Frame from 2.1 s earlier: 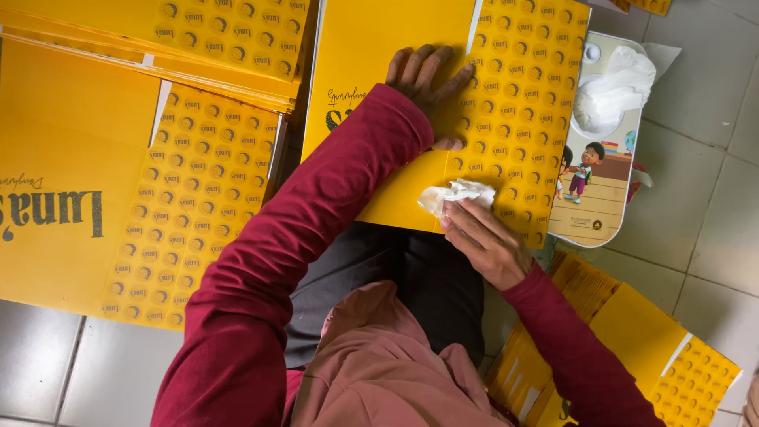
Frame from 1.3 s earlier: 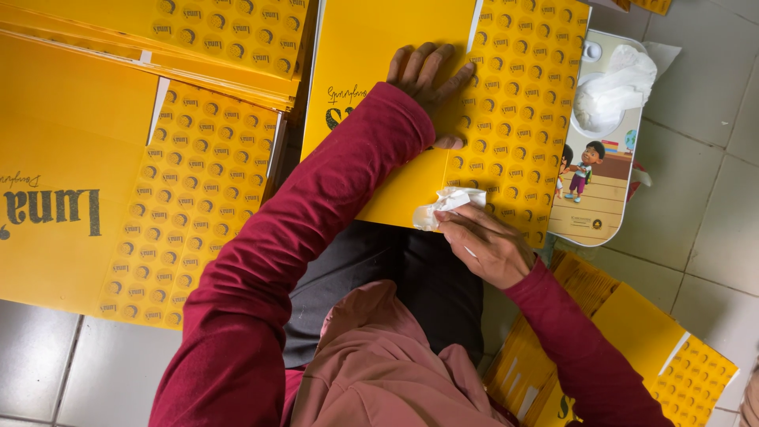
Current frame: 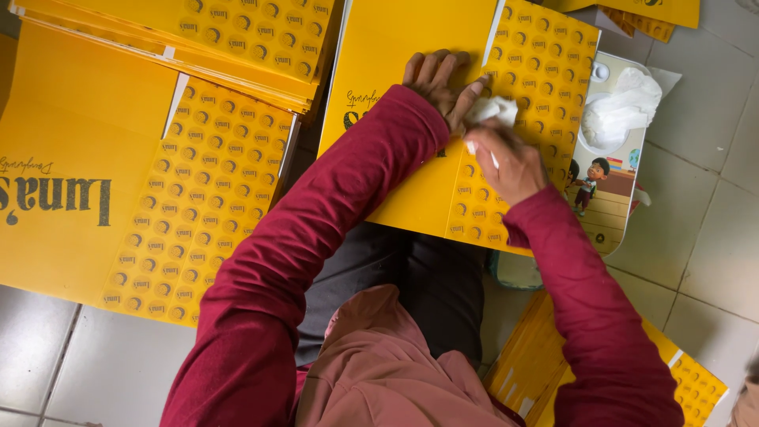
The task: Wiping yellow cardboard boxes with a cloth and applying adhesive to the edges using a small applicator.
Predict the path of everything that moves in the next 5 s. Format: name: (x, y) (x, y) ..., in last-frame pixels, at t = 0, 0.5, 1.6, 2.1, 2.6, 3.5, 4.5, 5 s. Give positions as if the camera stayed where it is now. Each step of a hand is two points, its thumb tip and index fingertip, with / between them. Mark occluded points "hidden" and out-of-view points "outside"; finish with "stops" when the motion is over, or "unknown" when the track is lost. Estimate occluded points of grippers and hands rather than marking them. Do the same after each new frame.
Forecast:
yellow Luna's cardboard box: (458, 113) (456, 121) (453, 82) (448, 87) stops
crumpled white cloth: (491, 114) (500, 51) (478, 158) (484, 182) (481, 185) (483, 194) (476, 175) (480, 183)
left hand: (480, 92)/(487, 68) (439, 60)/(457, 34) (480, 90)/(480, 45) (480, 91)/(481, 46) (481, 90)/(481, 47) (481, 92)/(480, 48) (456, 165)/(478, 76) (470, 168)/(479, 79)
right hand: (482, 140)/(473, 141) (489, 81)/(477, 65) (467, 194)/(461, 170) (474, 213)/(470, 194) (475, 217)/(464, 200) (484, 216)/(475, 210) (487, 193)/(467, 193) (481, 210)/(468, 201)

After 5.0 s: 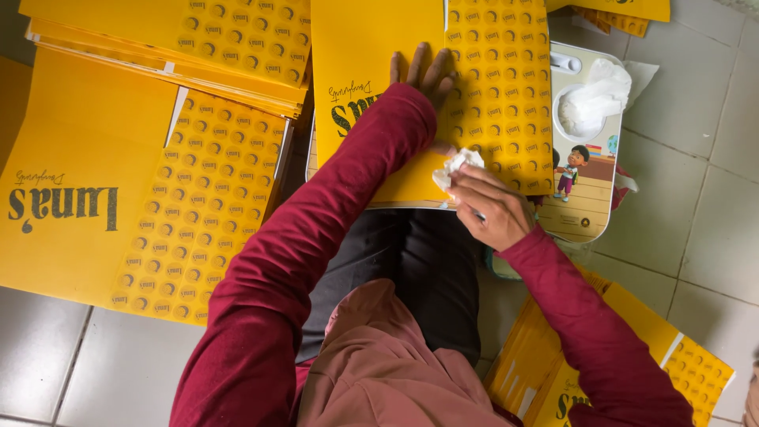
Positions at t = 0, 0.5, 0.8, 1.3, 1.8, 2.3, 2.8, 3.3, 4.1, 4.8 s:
yellow Luna's cardboard box: (432, 85) (428, 89) (429, 84) (428, 84) (428, 82) (426, 81) (426, 86) (406, 106) (192, 248) (124, 207)
crumpled white cloth: (459, 168) (463, 98) (460, 43) (463, 81) (467, 164) (463, 30) (482, 204) (600, 114) (604, 131) (604, 131)
left hand: (452, 158)/(456, 76) (451, 98)/(457, 71) (413, 86)/(425, 43) (406, 80)/(414, 53) (428, 177)/(427, 128) (427, 193)/(428, 152) (426, 198)/(423, 155) (336, 202)/(317, 167) (101, 301)/(75, 294) (78, 251)/(21, 279)
right hand: (461, 194)/(448, 186) (455, 128)/(453, 140) (456, 80)/(448, 82) (452, 123)/(435, 111) (462, 198)/(450, 185) (450, 74)/(442, 53) (482, 223)/(469, 219) (594, 114)/(595, 108) (312, 267)/(314, 234) (228, 255)/(255, 208)

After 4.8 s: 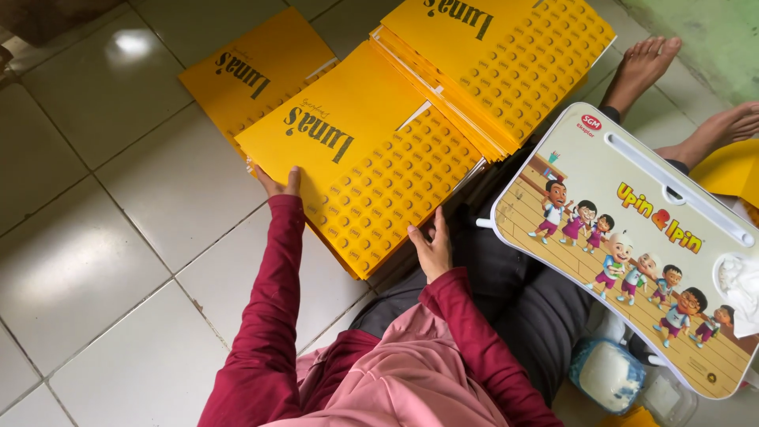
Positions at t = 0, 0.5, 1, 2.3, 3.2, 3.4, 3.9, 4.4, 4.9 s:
yellow Luna's cardboard box: outside outside outside (728, 237) (695, 221) (691, 219) (699, 223) (672, 220) (639, 214)
left hand: (299, 168)/(255, 165) (485, 252)/(492, 227) outside (595, 170)/(617, 128) (579, 290)/(583, 289) (558, 292)/(559, 294) (572, 247)/(566, 238) (558, 249)/(551, 232) (529, 247)/(527, 232)
right hand: (410, 227)/(441, 207) (516, 329)/(522, 307) outside (713, 355)/(729, 346) (702, 349)/(696, 328) (704, 355)/(698, 336) (684, 369)/(693, 363) (655, 397)/(652, 396) (720, 405)/(719, 397)

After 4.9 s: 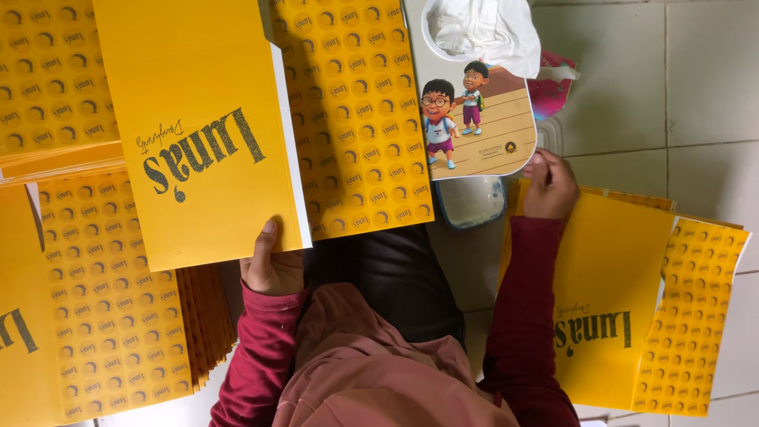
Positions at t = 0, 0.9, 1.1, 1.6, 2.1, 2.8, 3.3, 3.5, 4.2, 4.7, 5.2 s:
yellow Luna's cardboard box: (275, 119) (275, 120) (275, 119) (275, 125) (258, 125) (251, 129) (250, 131) (248, 132) stops
small glue applicator stick: (529, 164) (496, 187) (473, 207) (464, 216) (395, 240) (297, 178) (297, 265) (296, 263) (283, 146) (289, 176) (282, 141)
left hand: (265, 229)/(250, 218) (267, 232)/(253, 222) (269, 232)/(255, 223) (273, 224)/(260, 213) stops
right hand: (543, 159)/(538, 152) (505, 183)/(504, 182) (467, 207)/(469, 210) (464, 214)/(465, 212) (417, 228)/(414, 228) (303, 167)/(303, 168) (295, 255)/(295, 258) (301, 252)/(297, 255) (294, 131)/(291, 133) (301, 162)/(297, 166) (292, 130)/(288, 133)

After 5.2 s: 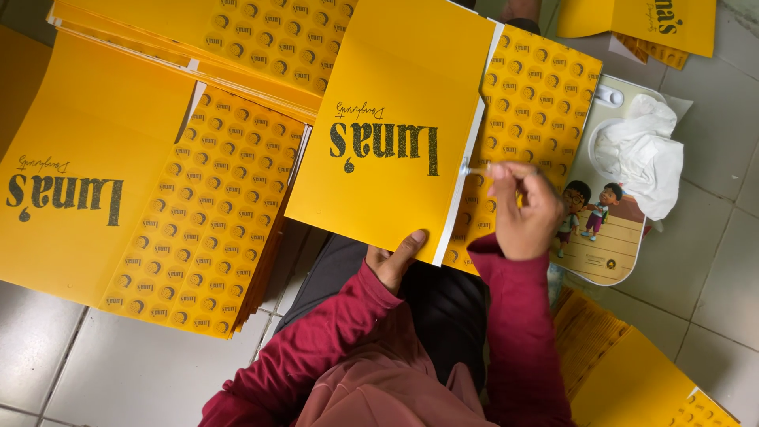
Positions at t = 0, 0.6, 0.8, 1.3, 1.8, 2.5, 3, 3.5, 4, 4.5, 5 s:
yellow Luna's cardboard box: (445, 142) (443, 143) (442, 143) (438, 142) (439, 142) (438, 143) (440, 151) (447, 153) (459, 154) (465, 158) (447, 150)
small glue applicator stick: (485, 171) (501, 116) (496, 128) (498, 119) (493, 143) (528, 113) (489, 203) (561, 346) (564, 312) (550, 288) (548, 289)
left hand: (418, 229)/(413, 214) (416, 231)/(410, 215) (416, 228)/(410, 215) (416, 234)/(410, 218) (413, 234)/(407, 216) (412, 232)/(406, 214) (420, 233)/(415, 217) (407, 254)/(407, 256) (397, 252)/(387, 251) (400, 251)/(401, 242) (389, 252)/(389, 246)
right hand: (504, 168)/(495, 167) (516, 110)/(508, 107) (512, 125)/(502, 122) (514, 113)/(504, 111) (508, 135)/(499, 139) (544, 107)/(531, 108) (505, 202)/(490, 198) (593, 362)/(583, 354) (572, 314)/(570, 312) (555, 288)/(553, 287) (556, 290)/(552, 291)

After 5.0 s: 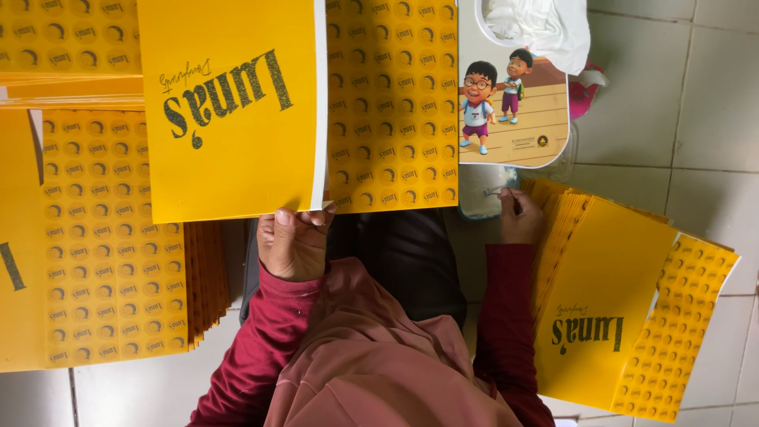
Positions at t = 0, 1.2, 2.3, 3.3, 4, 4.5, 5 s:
yellow Luna's cardboard box: (302, 85) (287, 86) (270, 88) (273, 88) (308, 73) (308, 72) (314, 69)
small glue applicator stick: (498, 191) (440, 254) (331, 241) (325, 236) (557, 181) hidden hidden
left hand: (288, 217)/(286, 211) (303, 199)/(302, 213) (304, 190)/(305, 199) (306, 190)/(306, 198) (293, 215)/(289, 203) (294, 217)/(289, 200) (316, 209)/(307, 189)
right hand: (505, 190)/(502, 191) (481, 263)/(472, 254) (343, 242)/(340, 244) (344, 238)/(338, 239) (568, 199)/(555, 193) (528, 192)/(533, 177) (371, 221)/(358, 207)

